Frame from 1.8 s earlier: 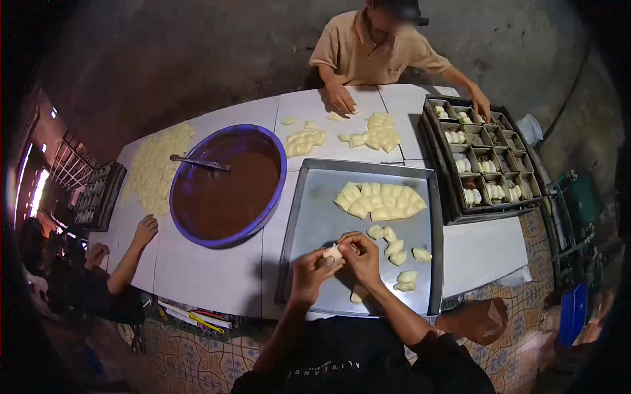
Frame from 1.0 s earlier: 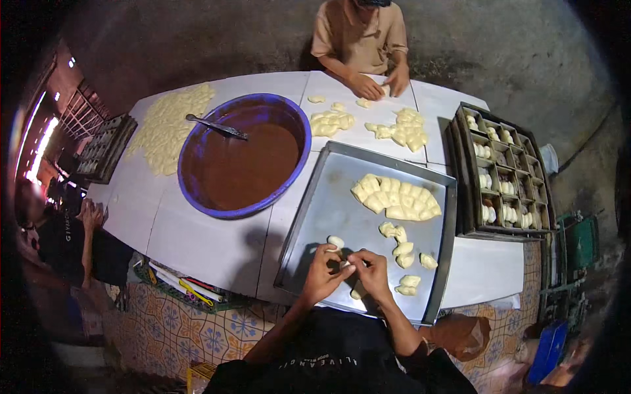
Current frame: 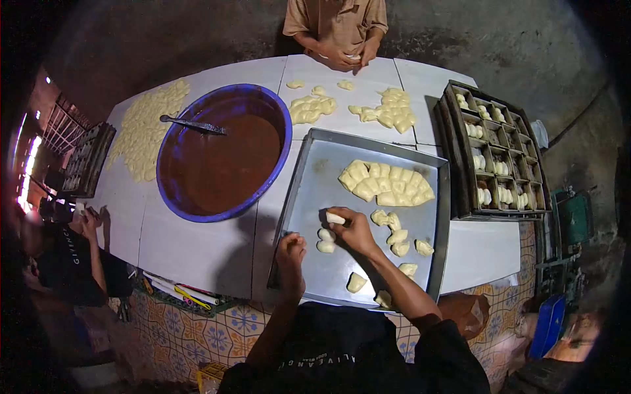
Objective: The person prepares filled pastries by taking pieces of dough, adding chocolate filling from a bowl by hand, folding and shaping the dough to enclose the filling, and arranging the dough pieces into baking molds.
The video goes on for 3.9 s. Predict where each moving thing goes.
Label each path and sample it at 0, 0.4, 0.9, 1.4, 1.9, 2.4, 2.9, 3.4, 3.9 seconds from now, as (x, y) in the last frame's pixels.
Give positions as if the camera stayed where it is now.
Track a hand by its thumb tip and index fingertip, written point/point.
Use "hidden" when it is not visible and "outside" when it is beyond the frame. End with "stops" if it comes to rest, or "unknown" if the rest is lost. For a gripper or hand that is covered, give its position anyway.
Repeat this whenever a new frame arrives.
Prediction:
pale filled dough piece: (335, 218) (325, 225) (381, 214) (489, 135) (496, 136) stops
pale filled dough piece: (326, 234) (325, 234) (378, 218) (486, 137) (492, 135) stops
pale filled dough piece: (325, 246) (329, 244) (398, 218) (459, 164) (488, 134) stops
pale dough piece: (380, 217) (380, 217) (380, 217) (380, 217) (376, 210) (330, 232) (322, 254) (327, 242) (334, 246)
left hand: (302, 246)/(294, 233) (299, 247)/(301, 240) (151, 151)/(155, 159) (288, 251)/(281, 239) (292, 234)/(291, 227) (324, 247)/(315, 226) (305, 245)/(314, 244) (328, 248)/(323, 233) (306, 244)/(331, 236)
right hand: (328, 229)/(322, 217) (321, 237)/(323, 215) (370, 219)/(371, 196) (479, 130)/(495, 128) (385, 218)/(377, 207) (333, 236)/(329, 215) (312, 260)/(300, 237) (332, 241)/(328, 232) (318, 260)/(319, 217)

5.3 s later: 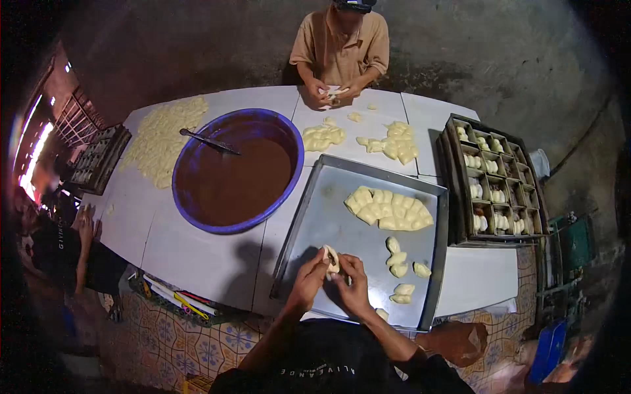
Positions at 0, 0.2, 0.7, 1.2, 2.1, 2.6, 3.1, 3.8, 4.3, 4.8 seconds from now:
pale dough piece: (331, 259) (336, 271) (335, 282) (349, 253) stops
pale dough piece: (392, 244) (392, 244) (392, 244) (394, 243) (333, 261) (272, 194) (295, 232) (332, 272) (331, 291) (342, 256)
left hand: (324, 257)/(329, 251) (332, 276)/(331, 258) (330, 280)/(327, 275) (315, 273)/(317, 259) (332, 260)/(332, 259) (264, 181)/(273, 188) (270, 207)/(287, 216) (329, 269)/(328, 266) (326, 278)/(325, 267) (321, 258)/(325, 256)
right hand: (334, 270)/(337, 256) (341, 273)/(339, 263) (334, 275)/(334, 261) (374, 250)/(373, 234) (338, 248)/(335, 237) (332, 271)/(325, 228) (330, 251)/(323, 239) (335, 269)/(335, 259) (335, 282)/(328, 268) (354, 258)/(346, 245)

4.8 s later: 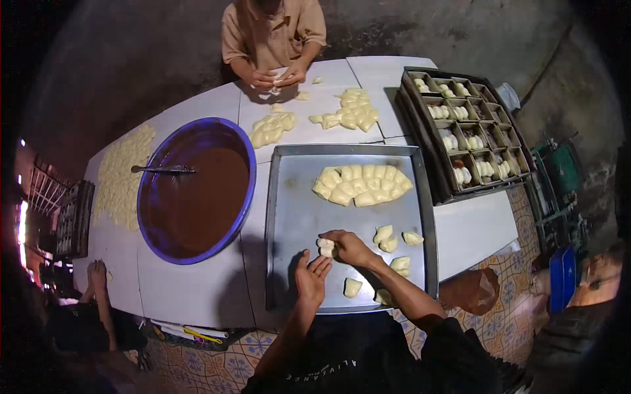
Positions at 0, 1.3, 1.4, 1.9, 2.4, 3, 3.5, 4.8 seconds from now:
pale dough piece: (326, 252) (326, 252) (326, 252) (326, 252) (326, 252) (326, 252) (326, 252) (436, 178)
pale dough piece: (325, 243) hidden hidden hidden (329, 238) (329, 238) (329, 238) (429, 176)
pale dough piece: (384, 233) (323, 252) (291, 235) (298, 242) (304, 247) (321, 279) (326, 223) (434, 172)
left hand: (305, 252)/(309, 248) (263, 256)/(316, 240) (243, 230)/(280, 218) (238, 202)/(251, 213) (311, 257)/(309, 240) (320, 271)/(311, 259) (306, 255)/(300, 244) (285, 257)/(285, 262)
right hand: (338, 243)/(326, 231) (326, 265)/(310, 224) (339, 256)/(320, 212) (321, 254)/(318, 225) (319, 258)/(313, 244) (323, 264)/(321, 250) (332, 221)/(326, 214) (407, 183)/(424, 149)

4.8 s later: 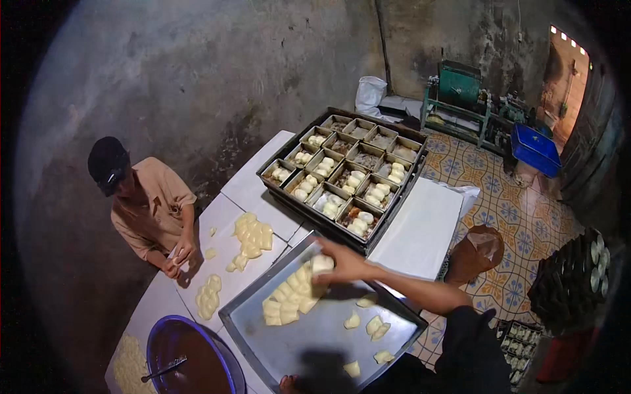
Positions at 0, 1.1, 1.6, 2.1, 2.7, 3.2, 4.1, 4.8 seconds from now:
pale dough piece: (320, 271) (364, 157) (358, 171) stops
pale dough piece: (321, 265) (366, 154) (361, 168) stops
pale dough piece: (322, 259) (369, 152) (363, 164) stops
pale dough piece: hidden hidden (315, 361) (318, 375) (239, 369) (236, 383) (305, 378) (324, 350)
pale dough piece: (352, 369) (323, 362) hidden hidden hidden hidden hidden hidden
left hand: (291, 379)/(295, 382) (319, 368)/(322, 364) (317, 359)/(304, 350) (304, 380)/(306, 372) (208, 361)/(231, 364) (202, 370)/(229, 374) (306, 380)/(305, 379) (299, 382)/(292, 379)
right hand: (315, 277)/(310, 237) (357, 167)/(359, 147) (319, 369)/(303, 360) (304, 392)/(289, 377) (302, 376)/(289, 344) (296, 375)/(285, 352) (310, 381)/(299, 375) (332, 351)/(318, 346)

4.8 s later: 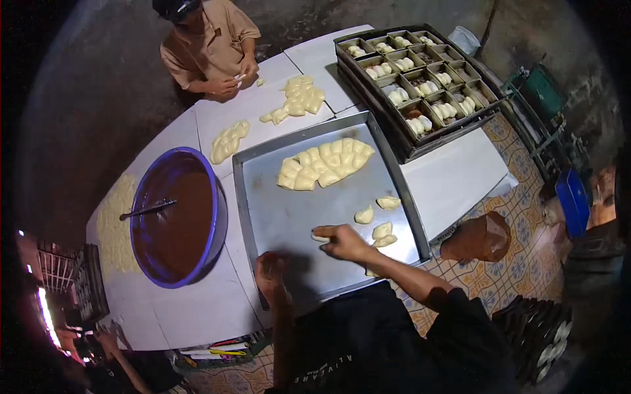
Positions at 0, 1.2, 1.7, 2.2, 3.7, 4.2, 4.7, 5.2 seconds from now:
pale dough piece: (364, 215) (215, 209) (251, 232) (273, 239) (325, 242) (319, 226) stops
pale dough piece: (388, 202) (388, 202) (388, 202) (388, 202) (388, 202) (388, 202) (315, 234) (297, 257)
left hand: (281, 259)/(275, 253) (173, 215)/(208, 200) (212, 219)/(240, 216) (253, 247)/(259, 232) (302, 259)/(280, 240) (297, 251)/(286, 242) (318, 242)/(310, 226) (277, 252)/(294, 238)
right hand: (329, 241)/(317, 228) (296, 257)/(278, 218) (290, 233)/(282, 225) (315, 240)/(316, 223) (328, 249)/(317, 236) (352, 215)/(342, 199) (318, 235)/(318, 213) (286, 270)/(272, 245)

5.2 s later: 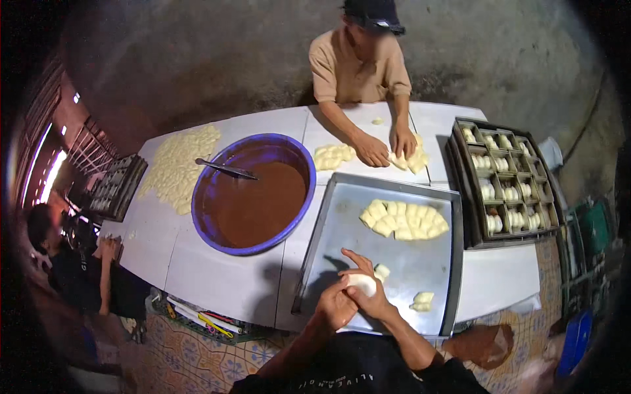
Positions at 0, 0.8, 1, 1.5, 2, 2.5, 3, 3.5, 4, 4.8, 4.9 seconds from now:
pale dough piece: (383, 270) (383, 270) (383, 270) (383, 270) (383, 270) (383, 270) (381, 273) (475, 263) (549, 211) (555, 216) (555, 216)
pale dough piece: (379, 277) (379, 277) (379, 277) (379, 277) (379, 277) (379, 277) (376, 278) (472, 267) (547, 212) (552, 217) (552, 217)
pale dough piece: (361, 285) (313, 231) (342, 261) (352, 279) (364, 300) (384, 260) (386, 269) (480, 258) (551, 211) (558, 215) (558, 215)
pale dough piece: (403, 323) (403, 323) (403, 323) (403, 323) (403, 323) (403, 323) (403, 323) (403, 323) (397, 315) (385, 299) (379, 296)
left hand: (343, 272)/(359, 267) (280, 211)/(321, 227) (304, 242)/(335, 247) (348, 279)/(349, 279) (362, 297)/(357, 284) (330, 285)/(332, 286) (329, 280)/(329, 276) (357, 298)/(356, 296) (383, 310)/(380, 310) (354, 288)/(360, 279) (351, 280)/(356, 271)
right hand: (344, 290)/(343, 264) (349, 271)/(346, 259) (353, 268)/(348, 267) (353, 280)/(350, 272) (361, 300)/(354, 291) (387, 265)/(384, 260) (368, 281)/(373, 265) (458, 267)/(476, 243) (539, 212)/(559, 200) (472, 279)/(467, 267) (435, 306)/(427, 291)

